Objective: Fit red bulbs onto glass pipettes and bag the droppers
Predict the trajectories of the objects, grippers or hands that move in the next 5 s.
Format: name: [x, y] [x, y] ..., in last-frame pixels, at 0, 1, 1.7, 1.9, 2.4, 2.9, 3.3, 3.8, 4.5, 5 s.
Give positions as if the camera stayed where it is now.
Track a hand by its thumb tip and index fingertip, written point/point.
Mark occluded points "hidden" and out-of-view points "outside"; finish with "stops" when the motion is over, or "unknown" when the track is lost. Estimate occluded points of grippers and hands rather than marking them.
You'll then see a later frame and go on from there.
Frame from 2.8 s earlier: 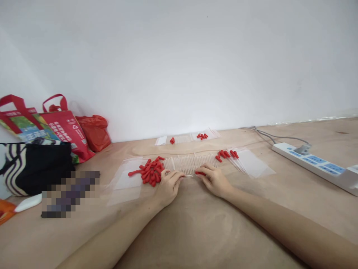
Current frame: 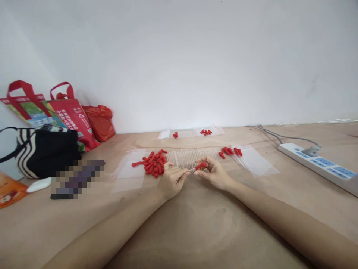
glass dropper with red bulb: [199, 167] [242, 151] hidden hidden hidden hidden hidden hidden hidden hidden
glass dropper with red bulb: [223, 157] [223, 157] [221, 154] [218, 148] [204, 162] [206, 161] [208, 161] [197, 171] [196, 173] [196, 177]
left hand: [188, 173]/[189, 175] [186, 172]/[189, 176] [185, 170]/[185, 172] [181, 164]/[179, 165] [184, 150]/[178, 150] [186, 144]/[181, 144] [183, 166]/[186, 166] [187, 173]/[188, 173] [190, 176]/[191, 175] [190, 177]/[193, 178]
right hand: [195, 174]/[195, 167] [235, 150]/[237, 149] [223, 155]/[226, 161] [219, 150]/[221, 154] [206, 165]/[203, 159] [206, 165]/[201, 159] [203, 164]/[208, 165] [198, 171]/[195, 172] [197, 175]/[193, 177] [196, 179]/[193, 178]

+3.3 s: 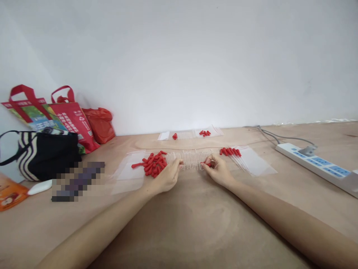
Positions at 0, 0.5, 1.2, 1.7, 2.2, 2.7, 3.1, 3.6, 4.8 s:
glass dropper with red bulb: [206, 162] [195, 172] [194, 174] [195, 178] [198, 173] [196, 177] [200, 163] [238, 142] hidden
glass dropper with red bulb: hidden hidden hidden hidden hidden hidden [222, 153] [222, 153] [207, 163]
left hand: [182, 167]/[185, 167] [186, 174]/[187, 174] [189, 176]/[191, 176] [189, 178]/[192, 178] [185, 176]/[186, 176] [184, 178]/[185, 180] [187, 175]/[189, 175] [189, 178]/[192, 171] [178, 158]/[176, 158]
right hand: [202, 164]/[207, 166] [197, 172]/[194, 173] [196, 176]/[192, 177] [195, 180]/[192, 179] [199, 176]/[198, 177] [198, 181]/[196, 180] [197, 166]/[197, 157] [235, 143]/[234, 140] [206, 165]/[203, 164]

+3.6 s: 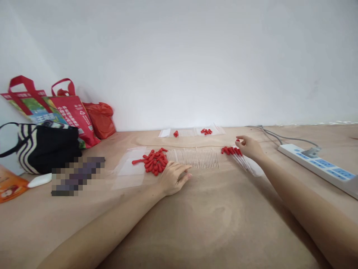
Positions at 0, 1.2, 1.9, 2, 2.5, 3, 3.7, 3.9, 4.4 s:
glass dropper with red bulb: [224, 152] [208, 161] [205, 166] [204, 165] [202, 165] [199, 168] [199, 172] stops
left hand: [190, 175]/[193, 169] [179, 155]/[176, 155] [179, 151]/[176, 152] [182, 153]/[181, 154] [182, 167]/[187, 167] [183, 168]/[190, 168] [179, 173]/[191, 172] [180, 173]/[192, 172] [184, 174]/[192, 176]
right hand: [238, 142]/[236, 139] [207, 163]/[204, 162] [205, 168]/[199, 163] [206, 166]/[200, 164] [204, 167]/[200, 163] [201, 172]/[197, 170] [201, 175]/[198, 176] [201, 175]/[198, 176] [199, 178]/[197, 178]

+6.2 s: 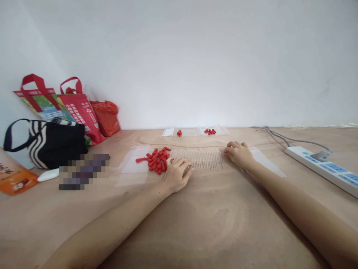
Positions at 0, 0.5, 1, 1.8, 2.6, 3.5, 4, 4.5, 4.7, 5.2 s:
glass dropper with red bulb: [226, 152] [225, 147] [229, 152] [217, 160] [203, 169] [202, 174] [206, 170] [203, 173] [203, 173] [206, 161]
left hand: [192, 169]/[193, 168] [183, 158]/[183, 154] [188, 148]/[183, 145] [187, 135]/[187, 138] [194, 172]/[195, 172] [196, 176]/[198, 176] [193, 172]/[193, 173] [194, 174]/[194, 177] [194, 174]/[194, 177] [196, 170]/[198, 171]
right hand: [228, 152]/[225, 154] [225, 145]/[226, 146] [222, 151]/[222, 154] [211, 161]/[212, 162] [203, 172]/[198, 170] [204, 177]/[200, 178] [207, 173]/[205, 173] [204, 177]/[202, 175] [203, 177]/[201, 177] [201, 164]/[204, 161]

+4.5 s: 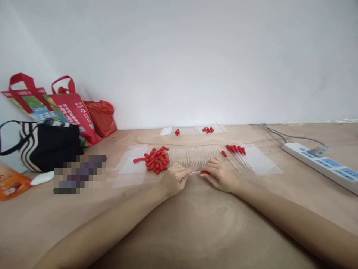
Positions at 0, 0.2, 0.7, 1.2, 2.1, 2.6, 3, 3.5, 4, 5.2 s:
glass dropper with red bulb: [201, 173] [201, 173] [204, 160] [229, 146] hidden hidden hidden hidden hidden hidden
red rubber bulb: hidden hidden hidden hidden [163, 149] [166, 150] [167, 138] [187, 169] [189, 169] [191, 177]
clear glass pipette: hidden hidden hidden hidden [219, 156] [218, 155] [216, 153] [201, 167] [200, 170] [200, 177]
left hand: [192, 174]/[193, 176] [192, 174]/[193, 176] [194, 169]/[196, 170] [197, 174]/[199, 172] [159, 150]/[157, 150] [171, 146]/[169, 144] [170, 141]/[169, 140] [189, 171]/[192, 170] [190, 172]/[193, 172] [193, 178]/[194, 180]
right hand: [202, 175]/[201, 174] [202, 176]/[199, 176] [199, 163]/[202, 160] [227, 149]/[229, 145] [230, 154]/[233, 155] [221, 152]/[223, 153] [223, 150]/[222, 151] [213, 171]/[205, 170] [207, 172]/[203, 173] [211, 179]/[203, 181]

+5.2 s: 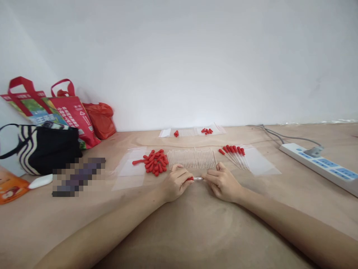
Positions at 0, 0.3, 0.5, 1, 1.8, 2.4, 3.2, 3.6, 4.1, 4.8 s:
red rubber bulb: [190, 179] [190, 179] [190, 180] [214, 145] [221, 149] stops
clear glass pipette: [199, 179] [199, 178] [198, 180] [223, 153] hidden hidden hidden [227, 160] stops
red rubber bulb: hidden hidden hidden hidden hidden [158, 153] [175, 154] [183, 168] [185, 167] [184, 170]
clear glass pipette: hidden hidden hidden hidden [215, 158] [212, 158] [208, 156] [196, 169] [196, 167] [194, 170]
left hand: [192, 180]/[193, 182] [192, 180]/[193, 182] [192, 181]/[193, 184] [185, 173]/[187, 164] [184, 172]/[184, 167] [163, 156]/[161, 155] [176, 158]/[174, 149] [187, 171]/[184, 169] [187, 170]/[183, 167] [188, 172]/[190, 172]
right hand: [210, 180]/[202, 182] [210, 180]/[203, 184] [207, 181]/[202, 185] [223, 155]/[221, 157] [224, 153]/[227, 154] [215, 158]/[219, 160] [211, 160]/[209, 160] [205, 172]/[197, 171] [204, 171]/[199, 171] [202, 173]/[196, 172]

